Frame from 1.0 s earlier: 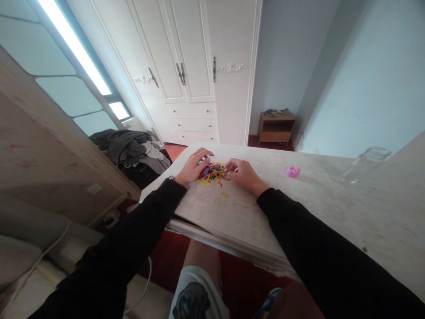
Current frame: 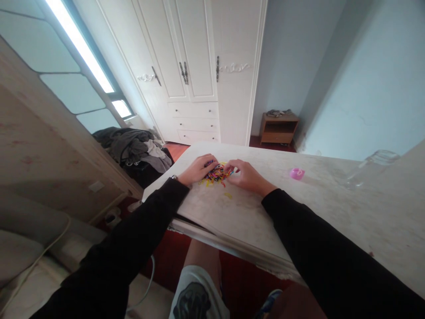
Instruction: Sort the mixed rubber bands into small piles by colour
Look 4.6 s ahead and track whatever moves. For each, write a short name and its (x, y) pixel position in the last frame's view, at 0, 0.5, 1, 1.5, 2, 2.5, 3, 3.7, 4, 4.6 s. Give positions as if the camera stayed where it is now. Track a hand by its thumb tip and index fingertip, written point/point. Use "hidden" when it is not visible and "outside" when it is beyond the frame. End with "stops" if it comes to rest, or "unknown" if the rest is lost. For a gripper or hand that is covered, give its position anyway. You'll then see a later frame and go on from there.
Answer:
left hand: (219, 163)/(217, 168) (221, 174)/(222, 166) (222, 178)/(226, 170) (217, 161)/(217, 164) (218, 187)/(221, 171) (215, 166)/(214, 161) (212, 162)/(215, 161) (212, 162)/(216, 163) (212, 162)/(216, 164) (208, 161)/(214, 160)
right hand: (228, 181)/(223, 174) (225, 172)/(225, 165) (232, 168)/(229, 165) (232, 168)/(230, 166) (233, 168)/(231, 168) (235, 172)/(230, 168) (230, 168)/(230, 164) (215, 187)/(215, 169) (226, 169)/(230, 176) (221, 173)/(226, 183)

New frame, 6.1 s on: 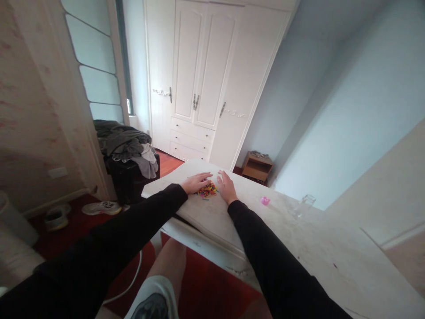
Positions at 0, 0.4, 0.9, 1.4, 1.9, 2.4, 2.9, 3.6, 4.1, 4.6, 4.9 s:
pink plastic lid: (265, 201) (268, 204) (274, 208) (336, 242) (319, 240) stops
yellow rubber band: hidden hidden hidden hidden hidden hidden hidden hidden (216, 186) (223, 182) (226, 182)
left hand: (212, 181)/(214, 176) (209, 177)/(212, 165) (212, 186)/(217, 171) (209, 191)/(218, 178) (199, 169)/(201, 155) (196, 153)/(194, 153) (207, 158)/(201, 158) (222, 177)/(215, 179) (221, 180)/(219, 182) stops
right hand: (218, 177)/(216, 174) (247, 194)/(244, 187) (273, 208)/(268, 204) (333, 238)/(330, 225) (319, 227)/(333, 217) (245, 187)/(252, 178) (217, 192)/(217, 190) (217, 192)/(215, 187) (219, 189)/(216, 189) (225, 183)/(221, 184) (228, 182)/(224, 184)

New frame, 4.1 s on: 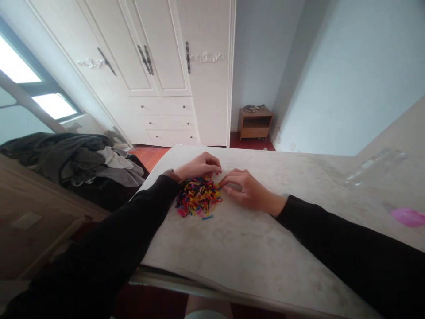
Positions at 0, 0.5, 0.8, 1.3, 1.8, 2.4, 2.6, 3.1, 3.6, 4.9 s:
yellow rubber band: (218, 186) (226, 173) (231, 172) (244, 167) (246, 167) (239, 166) (237, 165) (235, 169) (238, 167) (239, 166)
blue rubber band: hidden (221, 186) (221, 186) (221, 186) (221, 186) (221, 186) (221, 186) (221, 186) (221, 186) (232, 181)
right hand: (224, 188)/(219, 190) (231, 174)/(224, 177) (234, 170)/(228, 175) (244, 166)/(247, 169) (250, 162)/(248, 165) (247, 169)/(242, 168) (241, 173)/(237, 172) (239, 173)/(233, 174) (243, 171)/(238, 168) (235, 180)/(234, 187)

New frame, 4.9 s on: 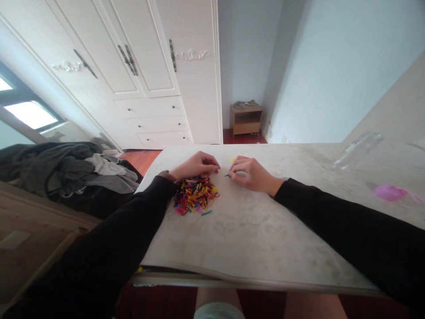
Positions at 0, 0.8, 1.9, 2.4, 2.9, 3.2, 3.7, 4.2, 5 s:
left hand: (220, 169)/(219, 172) (220, 170)/(219, 172) (219, 170)/(219, 172) (220, 171)/(219, 172) (219, 170)/(219, 172) (219, 172)/(218, 175) (217, 196)/(217, 191) (217, 191)/(215, 190) (219, 188)/(216, 189)
right hand: (230, 174)/(230, 181) (229, 176)/(231, 181) (220, 193)/(217, 196) (221, 195)/(217, 199) (220, 194)/(216, 198) (220, 194)/(215, 197) (220, 191)/(219, 195) (235, 175)/(234, 179) (231, 181)/(230, 185)

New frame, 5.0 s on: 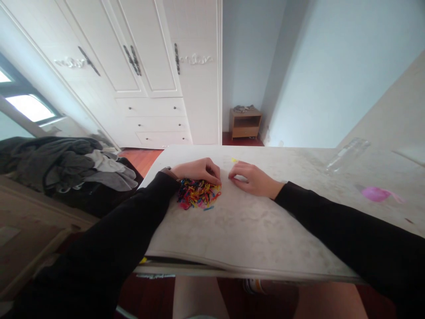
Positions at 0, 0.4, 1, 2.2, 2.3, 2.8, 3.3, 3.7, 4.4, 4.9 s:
red rubber band: hidden hidden (221, 184) (232, 199) (231, 203) stops
left hand: (221, 185)/(218, 187) (219, 184)/(216, 186) (219, 186)/(217, 186) (216, 186)/(213, 186) (216, 186)/(213, 186) (217, 186)/(214, 186) (211, 180)/(216, 186) (213, 175)/(218, 179) (216, 160)/(215, 164) (215, 160)/(214, 164)
right hand: (232, 179)/(231, 183) (228, 192)/(220, 192) (228, 190)/(218, 189) (238, 202)/(236, 203) (237, 204)/(236, 205) (238, 207)/(235, 206) (233, 216)/(219, 203) (230, 210)/(218, 199) (204, 205)/(196, 193) (200, 202)/(194, 192)

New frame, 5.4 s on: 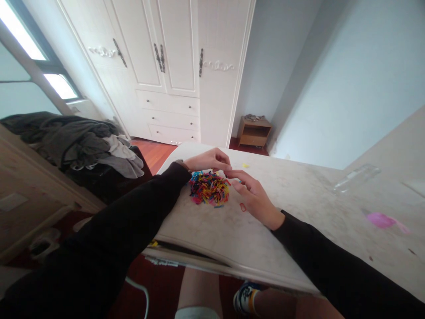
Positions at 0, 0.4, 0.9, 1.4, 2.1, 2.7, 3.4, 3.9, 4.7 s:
black rubber band: hidden hidden hidden hidden hidden (238, 172) (237, 170) (257, 168) (279, 176)
left hand: (232, 172)/(228, 173) (232, 171)/(231, 169) (233, 157)/(230, 159) (235, 162)/(235, 161) (234, 167)/(236, 164) (234, 171)/(231, 171) (236, 174)/(234, 173) (233, 170)/(231, 169) (218, 176)/(218, 175)
right hand: (231, 180)/(222, 177) (233, 180)/(227, 169) (215, 199)/(209, 191) (214, 196)/(206, 187) (214, 195)/(204, 187) (239, 171)/(241, 171) (234, 174)/(241, 170) (260, 172)/(262, 168) (282, 178)/(283, 175)

